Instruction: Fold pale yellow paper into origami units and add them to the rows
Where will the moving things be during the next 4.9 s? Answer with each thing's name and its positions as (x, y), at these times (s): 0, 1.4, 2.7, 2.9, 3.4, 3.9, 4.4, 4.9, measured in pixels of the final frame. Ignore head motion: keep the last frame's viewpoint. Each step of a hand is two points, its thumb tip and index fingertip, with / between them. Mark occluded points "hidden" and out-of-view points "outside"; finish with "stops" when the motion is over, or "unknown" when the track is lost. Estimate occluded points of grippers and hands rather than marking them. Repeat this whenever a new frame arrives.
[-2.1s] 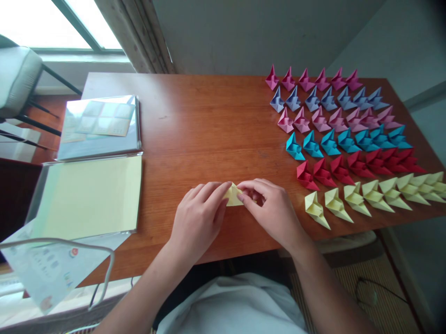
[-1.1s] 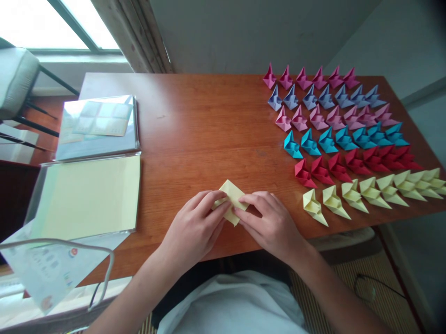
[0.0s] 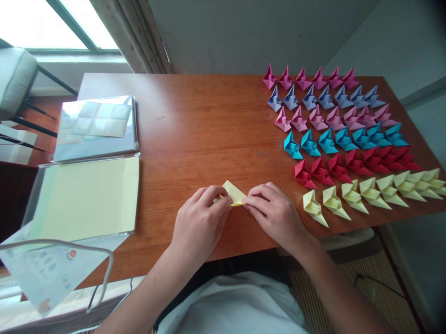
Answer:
left hand: (227, 203)/(231, 205) (219, 199)/(225, 185) (227, 211)/(232, 194) (230, 215)/(233, 198) (230, 218)/(232, 199) (245, 231)/(242, 200) (257, 240)/(240, 202) (256, 239)/(241, 201)
right hand: (248, 203)/(241, 206) (239, 194)/(240, 202) (233, 189)/(239, 195) (234, 189)/(239, 196) (229, 183)/(234, 185) stops

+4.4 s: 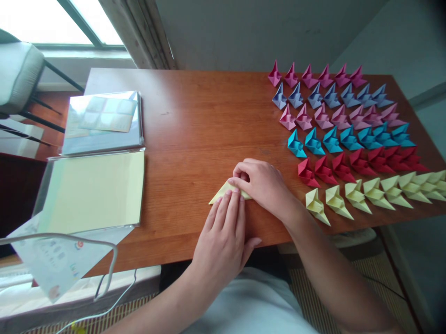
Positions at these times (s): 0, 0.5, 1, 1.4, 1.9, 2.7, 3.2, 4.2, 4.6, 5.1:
folded pale yellow paper: (229, 189) (228, 189) (228, 189) (228, 189) (231, 190) (232, 192) (231, 193) (234, 187) (236, 180) (237, 185)
left hand: (259, 237)/(243, 198) (258, 235)/(244, 197) (258, 235)/(244, 197) (260, 237)/(243, 197) (272, 247)/(253, 198) (237, 238)/(228, 200) (217, 223)/(218, 195) (228, 195)/(231, 173) (242, 187)/(236, 169) (243, 193)/(244, 173)
right hand: (232, 180)/(237, 182) (234, 178)/(235, 183) (233, 178)/(231, 182) (233, 178)/(232, 183) (237, 178)/(233, 180) (263, 216)/(248, 199) (256, 205)/(248, 202) (254, 192)/(251, 176) (248, 194)/(246, 172) (247, 197)/(240, 182)

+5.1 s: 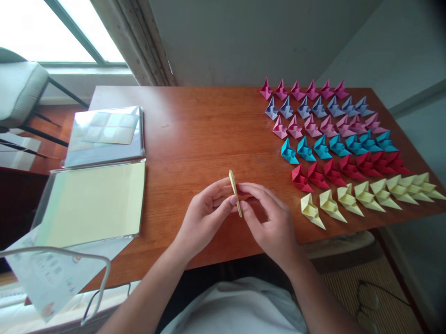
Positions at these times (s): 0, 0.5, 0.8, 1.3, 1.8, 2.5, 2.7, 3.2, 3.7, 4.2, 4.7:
folded pale yellow paper: (235, 192) (236, 192) (235, 192) (230, 197) (225, 204) (217, 202) (225, 199) (238, 199) (241, 203) (237, 200) (243, 205)
left hand: (241, 200)/(241, 180) (241, 199)/(242, 183) (238, 201)/(243, 184) (235, 201)/(241, 186) (239, 206)/(240, 199) (226, 202)/(230, 189) (227, 204)/(235, 187) (234, 203)/(240, 179) (236, 204)/(245, 185) (243, 204)/(236, 178) (249, 209)/(244, 191)
right hand: (245, 204)/(237, 189) (244, 205)/(236, 190) (245, 206)/(234, 189) (244, 204)/(235, 189) (244, 204)/(235, 190) (231, 222)/(227, 201) (236, 216)/(228, 192) (252, 200)/(240, 190) (256, 202)/(240, 191) (255, 198)/(246, 188) (245, 192)/(240, 196)

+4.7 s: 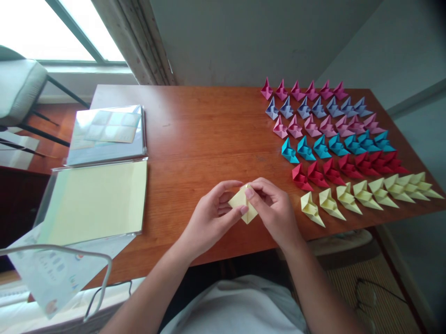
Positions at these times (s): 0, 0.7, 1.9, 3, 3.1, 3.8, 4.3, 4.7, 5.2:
folded pale yellow paper: (245, 203) (251, 194) (243, 186) (241, 188) (241, 189) (242, 195) (246, 200) (248, 200) (238, 195)
left hand: (251, 207)/(245, 189) (240, 202)/(242, 197) (243, 199)/(235, 199) (246, 200)/(241, 205) (246, 202)/(241, 204) (248, 207)/(243, 209) (247, 207)/(244, 214) (244, 208)/(243, 216) (246, 204)/(240, 209)
right hand: (247, 190)/(242, 194) (266, 192)/(258, 181) (277, 174)/(258, 177) (251, 187)/(246, 187) (251, 187)/(246, 188) (246, 185)/(243, 189) (237, 192)/(238, 192) (231, 198)/(235, 200) (244, 185)/(242, 192)

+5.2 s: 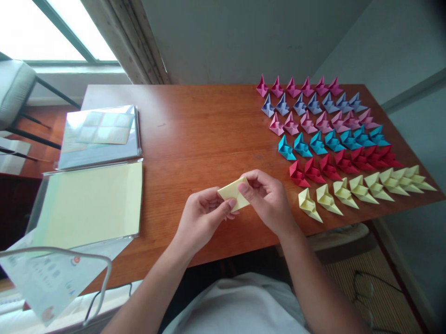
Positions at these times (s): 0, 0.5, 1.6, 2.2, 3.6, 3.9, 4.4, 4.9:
folded pale yellow paper: (235, 194) (236, 196) (233, 199) (235, 208) stops
left hand: (244, 203)/(238, 208) (241, 199)/(238, 211) (222, 199)/(228, 196) (226, 217)/(235, 208) (224, 214)/(233, 211) (227, 211)/(232, 212) (228, 204)/(231, 203) (226, 201)/(230, 197)
right hand: (241, 183)/(240, 191) (240, 182)/(237, 190) (237, 191)/(240, 198) (240, 221)/(237, 213) (239, 213)/(236, 218) (242, 214)/(239, 210) (243, 203)/(240, 207) (239, 197)/(241, 204)

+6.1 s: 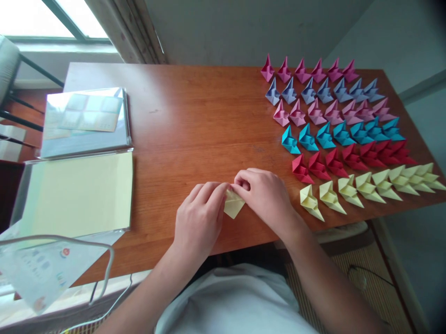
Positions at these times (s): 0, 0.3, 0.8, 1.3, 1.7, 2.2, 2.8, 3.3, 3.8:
left hand: (224, 196)/(229, 187) (231, 219)/(241, 203) (252, 235)/(241, 202) (258, 234)/(246, 201) (247, 229)/(244, 203) (222, 229)/(225, 211) (217, 230)/(221, 208) (216, 232)/(221, 207) (226, 198)/(227, 184)
right hand: (233, 186)/(240, 190) (231, 185)/(240, 189) (231, 185)/(240, 189) (234, 186)/(240, 191) (255, 211)/(240, 198) (257, 212)/(243, 198) (258, 211)/(243, 197) (255, 208)/(242, 198) (242, 199)/(241, 197)

